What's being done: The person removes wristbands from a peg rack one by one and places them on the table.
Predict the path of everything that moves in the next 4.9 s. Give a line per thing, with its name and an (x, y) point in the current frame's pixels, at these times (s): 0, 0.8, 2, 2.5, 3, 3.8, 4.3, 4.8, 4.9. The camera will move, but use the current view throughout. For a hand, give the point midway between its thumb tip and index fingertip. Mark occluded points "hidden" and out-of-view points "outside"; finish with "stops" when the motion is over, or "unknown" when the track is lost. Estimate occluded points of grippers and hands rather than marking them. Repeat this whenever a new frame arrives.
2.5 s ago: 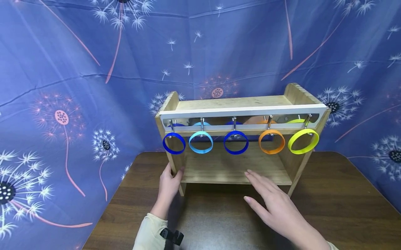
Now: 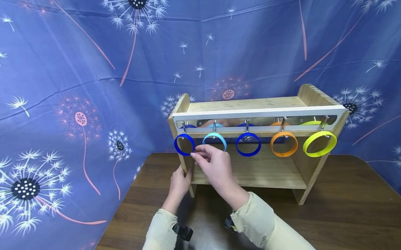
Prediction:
dark blue wristband: (185, 144) (185, 145) (196, 161) (205, 178) (209, 191) (207, 209) (209, 215) stops
right hand: (195, 153) (197, 152) (212, 165) (221, 181) (223, 195) (220, 211) (221, 218) stops

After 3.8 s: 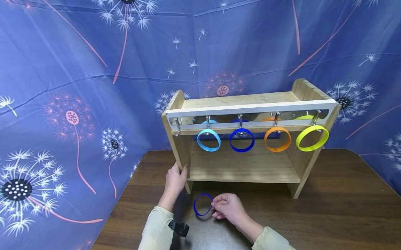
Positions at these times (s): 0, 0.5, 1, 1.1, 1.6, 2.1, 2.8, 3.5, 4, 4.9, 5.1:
right hand: (215, 207) (217, 214) (218, 214) (219, 211) (220, 192) (221, 176) (224, 156) (220, 152) (223, 151) (227, 148) (227, 148)

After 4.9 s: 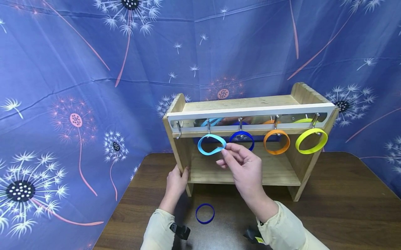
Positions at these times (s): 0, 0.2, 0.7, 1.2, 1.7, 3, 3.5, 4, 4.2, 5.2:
light blue wristband: (212, 144) (212, 144) (211, 145) (213, 145) (213, 150) (219, 170) (221, 179) (223, 189) (224, 193) (224, 211)
right hand: (227, 150) (227, 150) (227, 150) (229, 153) (230, 155) (235, 172) (235, 179) (237, 189) (237, 193) (236, 210)

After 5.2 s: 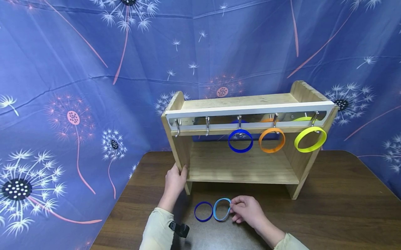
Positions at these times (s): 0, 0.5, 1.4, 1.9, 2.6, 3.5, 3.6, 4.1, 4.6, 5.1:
right hand: (234, 208) (236, 215) (242, 207) (246, 195) (252, 180) (256, 160) (256, 159) (255, 156) (252, 155) (251, 153)

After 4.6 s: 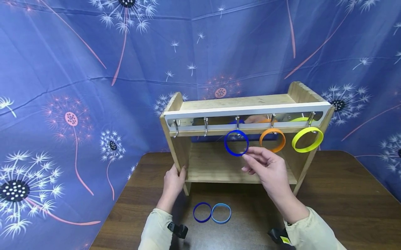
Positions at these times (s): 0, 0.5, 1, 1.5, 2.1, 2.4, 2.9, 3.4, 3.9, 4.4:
dark blue wristband: (237, 143) (236, 143) (236, 146) (235, 154) (234, 166) (236, 172) (238, 179) (240, 186) (242, 194) (244, 203)
right hand: (251, 156) (250, 153) (253, 153) (253, 158) (252, 170) (253, 176) (255, 183) (257, 190) (257, 198) (258, 207)

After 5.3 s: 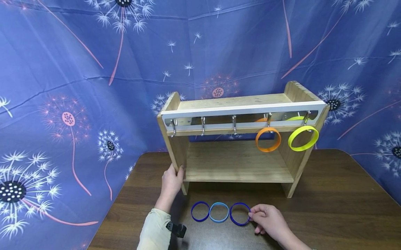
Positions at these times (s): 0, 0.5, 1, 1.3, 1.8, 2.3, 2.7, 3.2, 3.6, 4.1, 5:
right hand: (254, 217) (254, 220) (255, 221) (256, 221) (255, 216) (256, 205) (257, 194) (260, 183) (264, 174) (268, 164) (276, 155)

